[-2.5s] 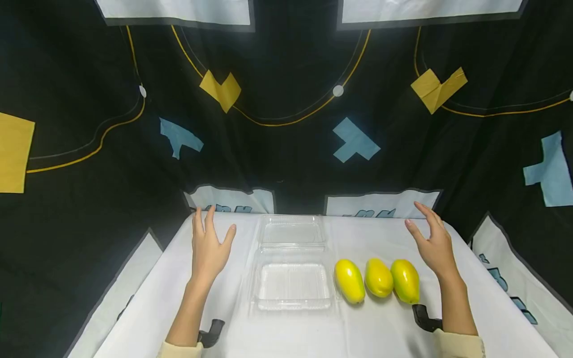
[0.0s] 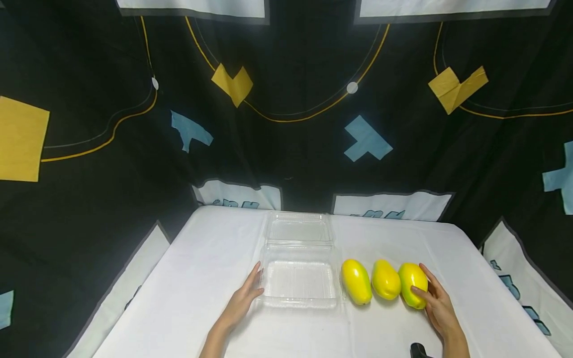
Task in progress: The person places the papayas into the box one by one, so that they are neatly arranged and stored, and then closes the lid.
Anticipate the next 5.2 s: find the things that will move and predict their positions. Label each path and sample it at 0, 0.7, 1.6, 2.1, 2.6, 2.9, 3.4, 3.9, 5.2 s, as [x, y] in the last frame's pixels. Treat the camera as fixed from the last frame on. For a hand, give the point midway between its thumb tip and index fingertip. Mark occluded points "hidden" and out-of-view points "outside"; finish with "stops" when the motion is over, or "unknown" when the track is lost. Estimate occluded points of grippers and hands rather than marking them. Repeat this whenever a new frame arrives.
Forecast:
yellow papaya: [413, 285] [420, 286] [427, 270] [405, 247] [354, 230] [323, 233] [284, 250] [279, 265] [278, 272]
right hand: [406, 272] [413, 272] [424, 260] [402, 239] [351, 222] [319, 225] [279, 241] [272, 255] [270, 262]

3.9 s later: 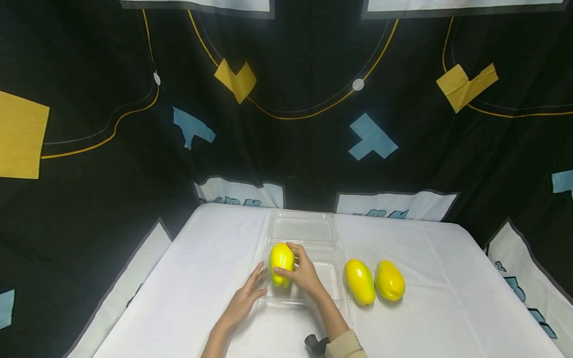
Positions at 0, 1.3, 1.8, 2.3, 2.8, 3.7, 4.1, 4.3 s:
right hand: [275, 254] [273, 261] [273, 261] [274, 261] [274, 262] [280, 262] [295, 256] [311, 244]

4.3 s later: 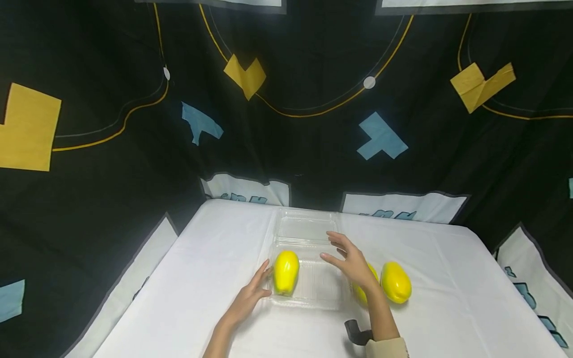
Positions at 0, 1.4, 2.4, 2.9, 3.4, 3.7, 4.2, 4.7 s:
yellow papaya: [396, 282] [396, 282] [395, 281] [394, 282] [394, 282] [395, 283] [401, 279] [403, 267]
right hand: [317, 243] [404, 256] [389, 267] [385, 269] [383, 268] [384, 269] [391, 264] [397, 258]

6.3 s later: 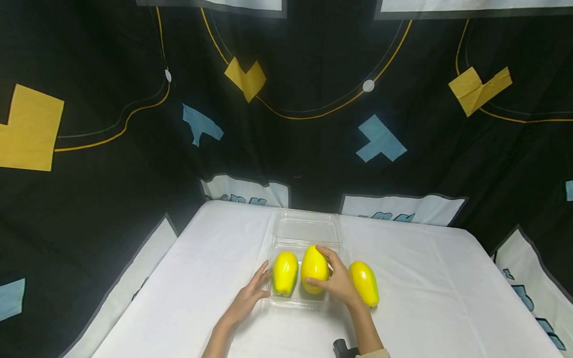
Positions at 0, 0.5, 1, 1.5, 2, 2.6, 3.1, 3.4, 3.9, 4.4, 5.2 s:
yellow papaya: [314, 270] [312, 276] [310, 277] [310, 277] [310, 279] [311, 280] [310, 281] [308, 280] [310, 280] [315, 279] [315, 280]
right hand: [304, 261] [300, 267] [298, 269] [300, 268] [301, 270] [301, 270] [299, 274] [298, 273] [299, 272] [302, 269] [352, 242]

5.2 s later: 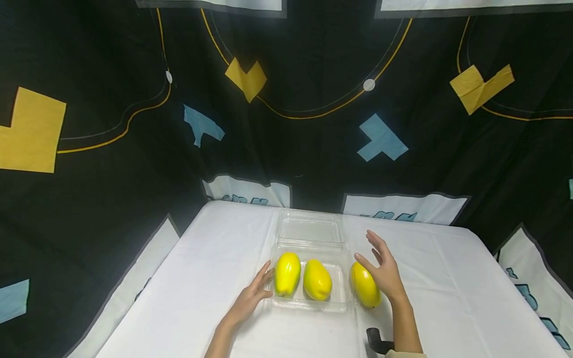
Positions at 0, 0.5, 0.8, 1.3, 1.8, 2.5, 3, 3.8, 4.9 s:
yellow papaya: [365, 284] [365, 284] [365, 284] [366, 284] [368, 284] [369, 286] [374, 285] [379, 261] [341, 264]
right hand: [354, 242] [364, 254] [358, 264] unknown

